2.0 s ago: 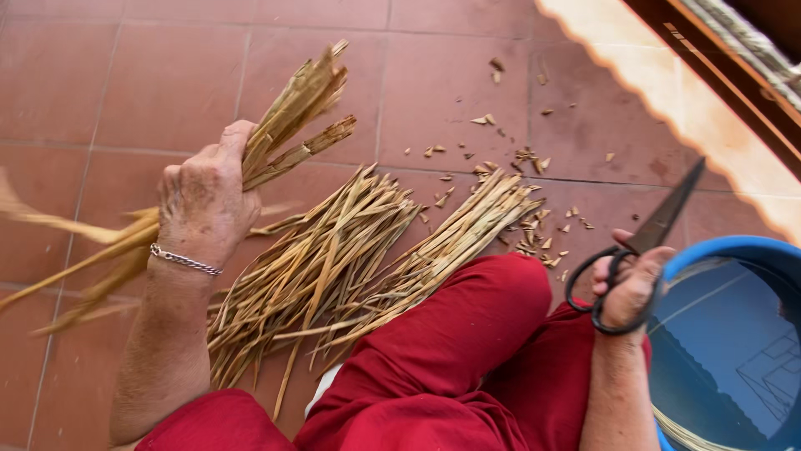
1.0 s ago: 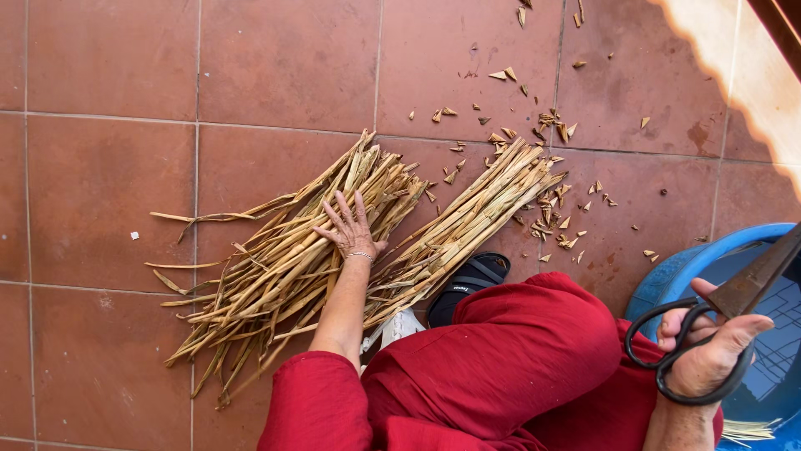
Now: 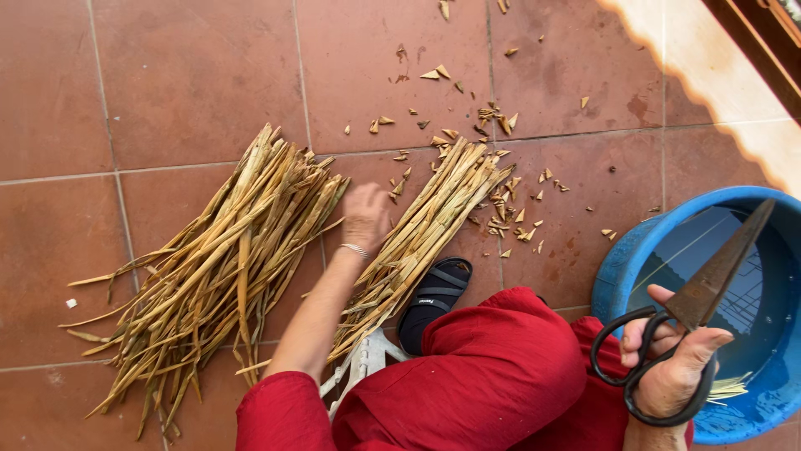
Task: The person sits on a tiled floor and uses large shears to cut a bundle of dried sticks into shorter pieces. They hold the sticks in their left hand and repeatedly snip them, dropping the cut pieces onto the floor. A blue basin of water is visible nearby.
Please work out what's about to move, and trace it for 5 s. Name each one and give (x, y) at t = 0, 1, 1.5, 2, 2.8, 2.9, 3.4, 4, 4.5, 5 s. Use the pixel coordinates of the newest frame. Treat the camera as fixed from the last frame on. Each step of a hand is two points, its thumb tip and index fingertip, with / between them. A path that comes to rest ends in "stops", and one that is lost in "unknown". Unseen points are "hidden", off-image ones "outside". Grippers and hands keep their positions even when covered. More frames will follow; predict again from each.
large black-handled shears: (678, 314) (629, 274) (601, 247) (583, 218) (586, 219) (589, 218) (583, 220) (589, 213) (600, 223) (592, 207)
small bunch of dried stalks: hidden (402, 185) (423, 168) (529, 157) (523, 178) (526, 179) (526, 183) (522, 189) (520, 189) (514, 185)
left hand: (387, 206)/(384, 178) (428, 174)/(427, 165) (458, 163)/(459, 147) (558, 165)/(556, 151) (550, 173)/(556, 163) (552, 174)/(556, 165) (555, 179)/(557, 167) (549, 187)/(549, 177) (550, 175)/(552, 161) (545, 183)/(544, 169)
right hand: (733, 339)/(654, 291) (673, 290)/(604, 251) (626, 253)/(582, 226) (598, 240)/(574, 195) (600, 234)/(577, 197) (599, 234)/(577, 198) (593, 235)/(567, 206) (597, 231)/(571, 200) (608, 242)/(582, 200) (600, 224)/(575, 190)

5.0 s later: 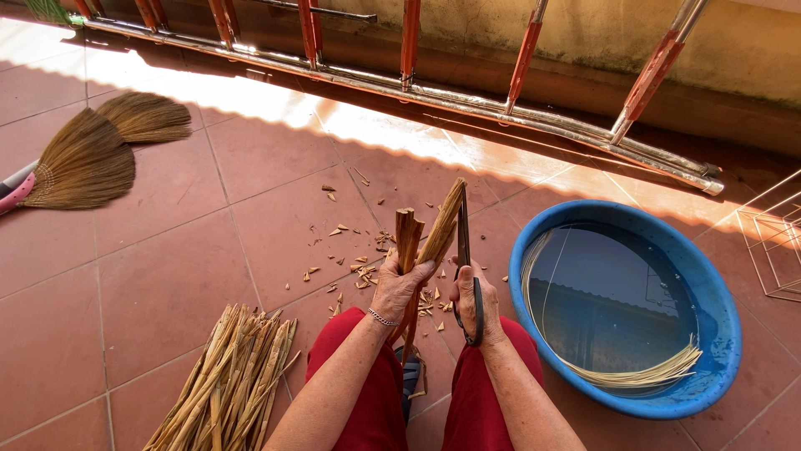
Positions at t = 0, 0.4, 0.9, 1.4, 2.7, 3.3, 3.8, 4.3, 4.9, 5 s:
large black-handled shears: (464, 261) (465, 263) (465, 264) (466, 263) (499, 259) (493, 261) (500, 266) (482, 263) (467, 271) (457, 274)
small bunch of dried stalks: (412, 272) (411, 275) (405, 276) (405, 278) (420, 292) (428, 295) (431, 293) (425, 289) (414, 274) (411, 272)
left hand: (428, 260)/(427, 253) (416, 251)/(428, 252) (421, 255)/(419, 252) (428, 260)/(423, 257) (437, 282)/(437, 282) (444, 294)/(454, 288) (451, 296)/(451, 280) (438, 271)/(440, 264) (422, 251)/(426, 247) (419, 248)/(423, 245)
right hand: (468, 266)/(456, 258) (472, 265)/(452, 259) (474, 268)/(459, 253) (472, 267)/(461, 255) (471, 265)/(483, 247) (464, 270)/(470, 256) (466, 266)/(487, 251) (448, 274)/(465, 257) (459, 275)/(453, 263) (459, 278)/(449, 266)

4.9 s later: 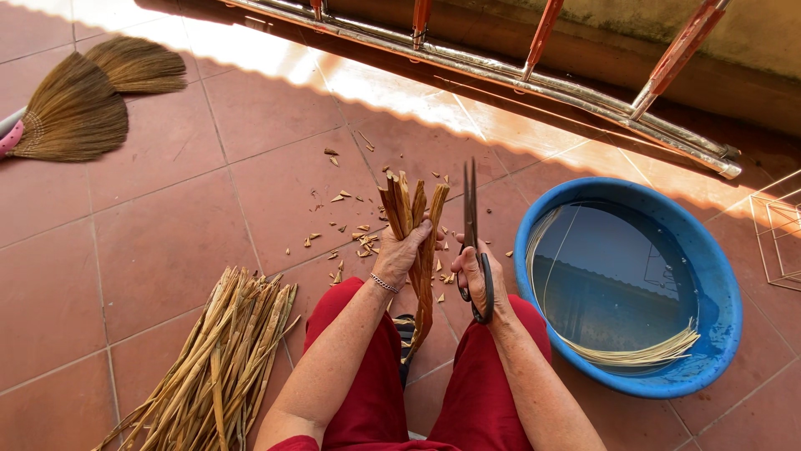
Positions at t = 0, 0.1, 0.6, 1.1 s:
large black-handled shears: (472, 244) (461, 246) (453, 252) (448, 254)
right hand: (464, 248)/(457, 235) (464, 251)/(453, 238) (456, 256)/(446, 244) (454, 257)/(442, 251)

